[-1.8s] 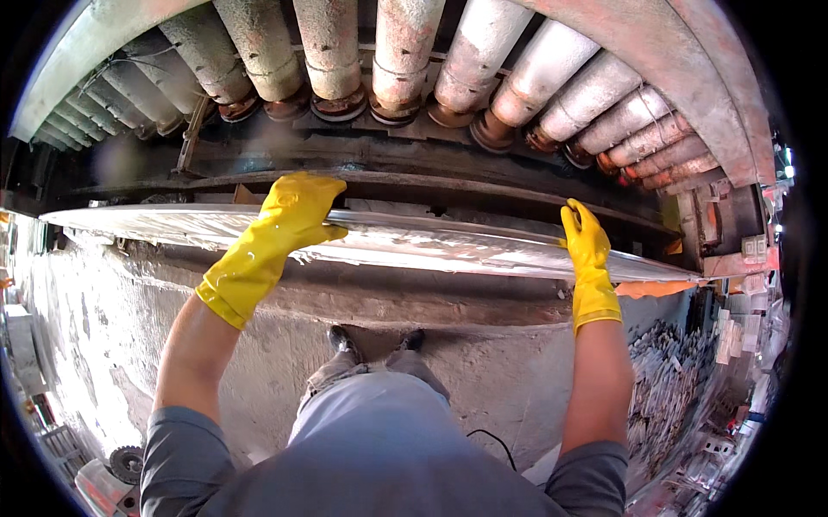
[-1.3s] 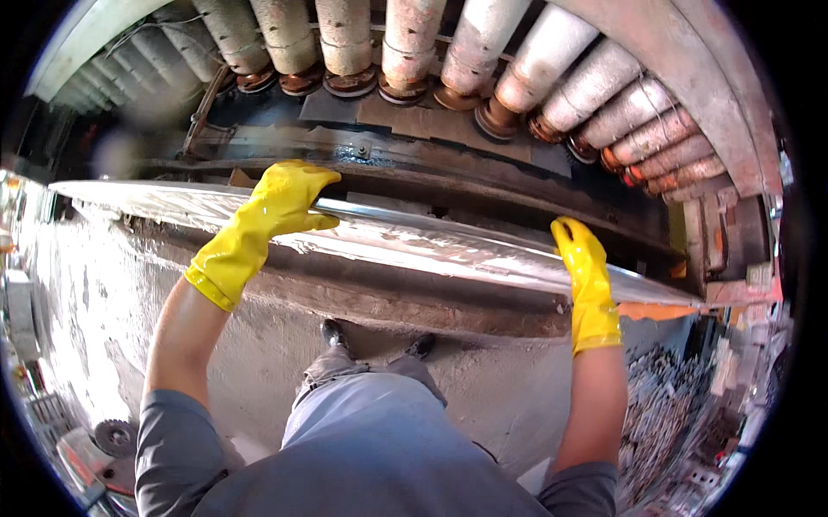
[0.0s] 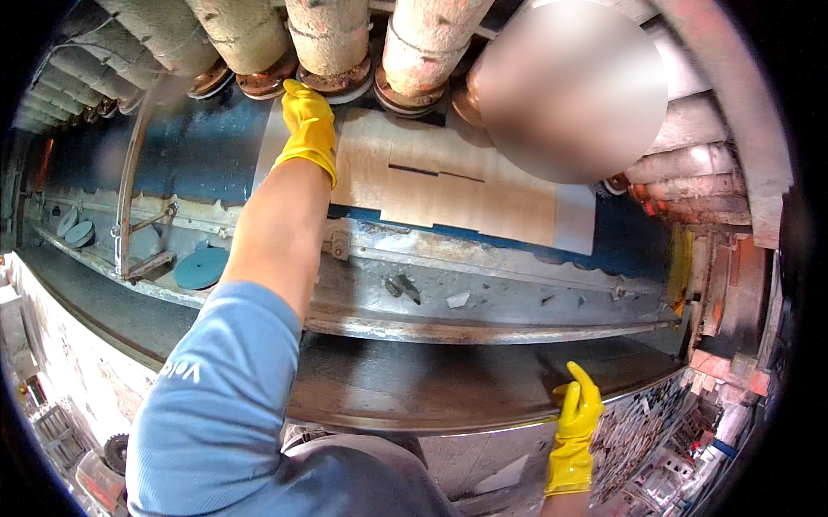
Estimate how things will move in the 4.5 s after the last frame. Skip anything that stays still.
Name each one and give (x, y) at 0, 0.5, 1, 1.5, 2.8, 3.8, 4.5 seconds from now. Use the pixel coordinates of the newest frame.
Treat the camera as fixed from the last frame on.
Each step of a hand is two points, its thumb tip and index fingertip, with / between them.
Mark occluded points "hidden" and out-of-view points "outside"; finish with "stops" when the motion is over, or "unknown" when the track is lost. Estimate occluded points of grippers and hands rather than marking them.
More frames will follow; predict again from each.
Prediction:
round black bristle brush disc: (342, 92) (337, 72) (343, 70) (310, 120) (325, 172) (30, 311) (44, 223)
left hand: (291, 82)/(306, 95) (295, 62)/(300, 73) (309, 72)/(309, 75) (319, 97)/(314, 87) (288, 188)/(305, 156) (33, 320)/(45, 314) (56, 240)/(50, 209)
right hand: (573, 385)/(572, 370) (578, 378)/(579, 361) (577, 380)/(578, 366) (574, 384)/(576, 369) (596, 337)/(594, 328) (512, 283)/(517, 256) (61, 226)/(76, 196)

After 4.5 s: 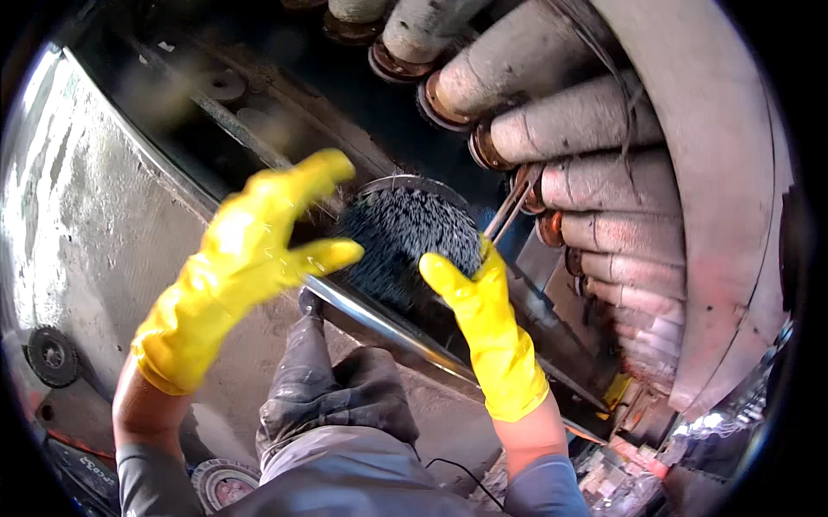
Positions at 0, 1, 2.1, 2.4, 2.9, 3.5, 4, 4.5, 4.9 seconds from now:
round black bristle brush disc: (409, 240) (464, 126) (410, 182) (276, 165) (225, 143) (251, 97) (270, 54) (357, 163) (306, 207)
round gray-black bristle brush disc: (437, 107) (437, 107) (437, 107) (437, 107) (437, 107) (450, 113) (481, 105) (547, 118) (316, 205)
left hand: (346, 245)/(336, 170) (176, 151)/(165, 122) (171, 155)/(161, 133) (214, 138)/(215, 113) (214, 138)/(210, 113) (237, 88)/(237, 66) (234, 32)/(230, 32) (294, 126)/(330, 127) (235, 143)/(307, 155)
right hand: (423, 263)/(428, 216) (472, 143)/(498, 131) (427, 178)/(436, 166) (303, 150)/(310, 136) (468, 138)/(471, 141) (462, 136)/(437, 138) (484, 150)/(465, 168) (488, 187)/(529, 153) (386, 249)/(390, 173)

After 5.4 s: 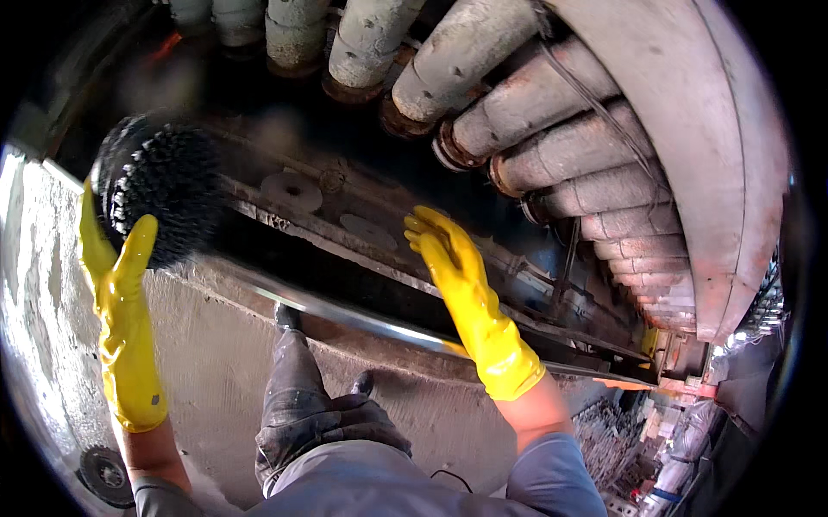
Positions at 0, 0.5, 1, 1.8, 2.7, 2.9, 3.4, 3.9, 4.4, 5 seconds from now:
round black bristle brush disc: (136, 181) (127, 171) (137, 202) (44, 350) (105, 442) (43, 361) hidden hidden (61, 60) (63, 57)
round gray-black bristle brush disc: (166, 193) (143, 190) (147, 220) (54, 357) (93, 434) (35, 354) hidden hidden hidden hidden
left hand: (153, 220)/(108, 175) (139, 204)/(110, 151) (136, 224)/(113, 183) (42, 361)/(28, 340) (95, 427)/(97, 431) (42, 356)/(39, 360) unknown
right hand: (424, 240)/(420, 214) (390, 169)/(372, 173) (352, 303)/(355, 262) (250, 293)/(275, 291) (54, 242)/(61, 233) (22, 210)/(28, 204) unknown

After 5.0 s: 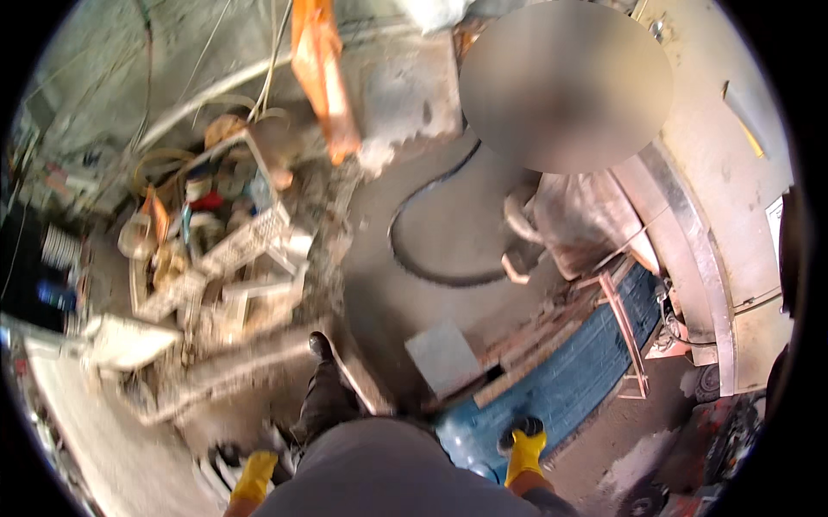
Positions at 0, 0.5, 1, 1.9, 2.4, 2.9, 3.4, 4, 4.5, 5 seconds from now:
round black bristle brush disc: (527, 433) (493, 339) (523, 142) outside outside hidden hidden hidden hidden hidden
round gray-black bristle brush disc: (515, 439) (483, 343) (515, 147) outside outside hidden hidden hidden hidden hidden
left hand: (273, 437)/(269, 432) (279, 227)/(277, 218) (330, 202)/(324, 203) (416, 145)/(412, 148) (454, 140)/(451, 146) (489, 173)/(483, 188) (482, 182)/(478, 199) (454, 273)/(454, 292) (488, 401)/(508, 401) (465, 398)/(485, 384)
right hand: (515, 431)/(526, 421) (485, 335)/(508, 340) (517, 146)/(532, 144) outside outside unknown

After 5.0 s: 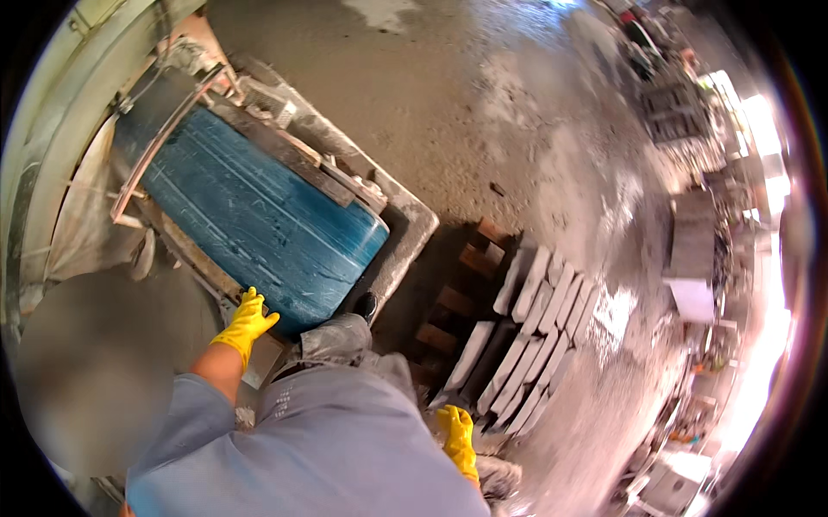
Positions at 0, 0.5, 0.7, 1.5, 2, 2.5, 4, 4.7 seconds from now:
left hand: (275, 321)/(257, 299) (322, 188)/(294, 188) (330, 195)/(299, 198) outside (277, 40)/(278, 52) outside/(235, 6) (109, 14)/(105, 22) (109, 19)/(106, 25)
right hand: (454, 409)/(447, 409) (534, 230)/(532, 236) (530, 145)/(530, 149) outside outside outside outside (101, 14)/(102, 15)

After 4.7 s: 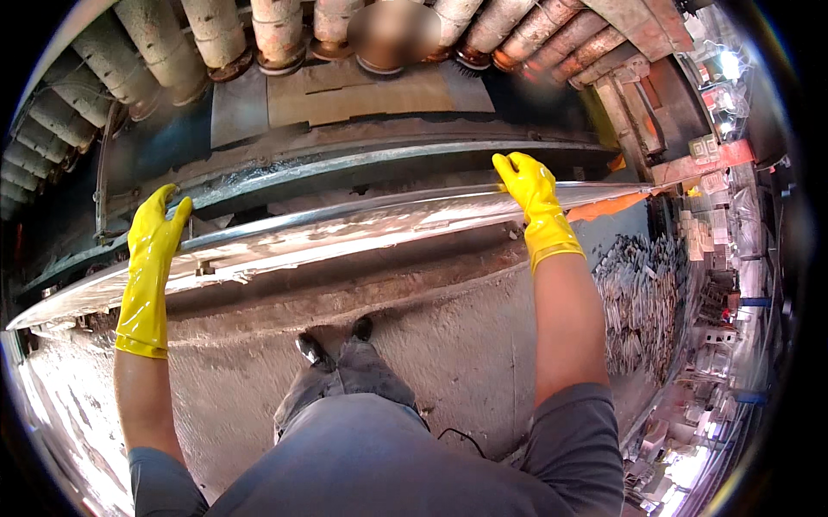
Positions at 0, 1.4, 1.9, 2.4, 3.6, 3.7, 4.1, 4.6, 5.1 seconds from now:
left hand: (185, 202)/(169, 188) (166, 202)/(148, 194) (260, 184)/(260, 164) (328, 156)/(324, 124) (299, 185)/(294, 150) (303, 184)/(298, 150) (383, 179)/(378, 146) (415, 177)/(419, 148) (465, 184)/(470, 157)
right hand: (495, 157)/(505, 165) (493, 160)/(503, 166) (501, 175)/(515, 185) (509, 213)/(516, 212) (528, 258)/(532, 254) (529, 259)/(532, 255) (531, 274)/(535, 268) stops

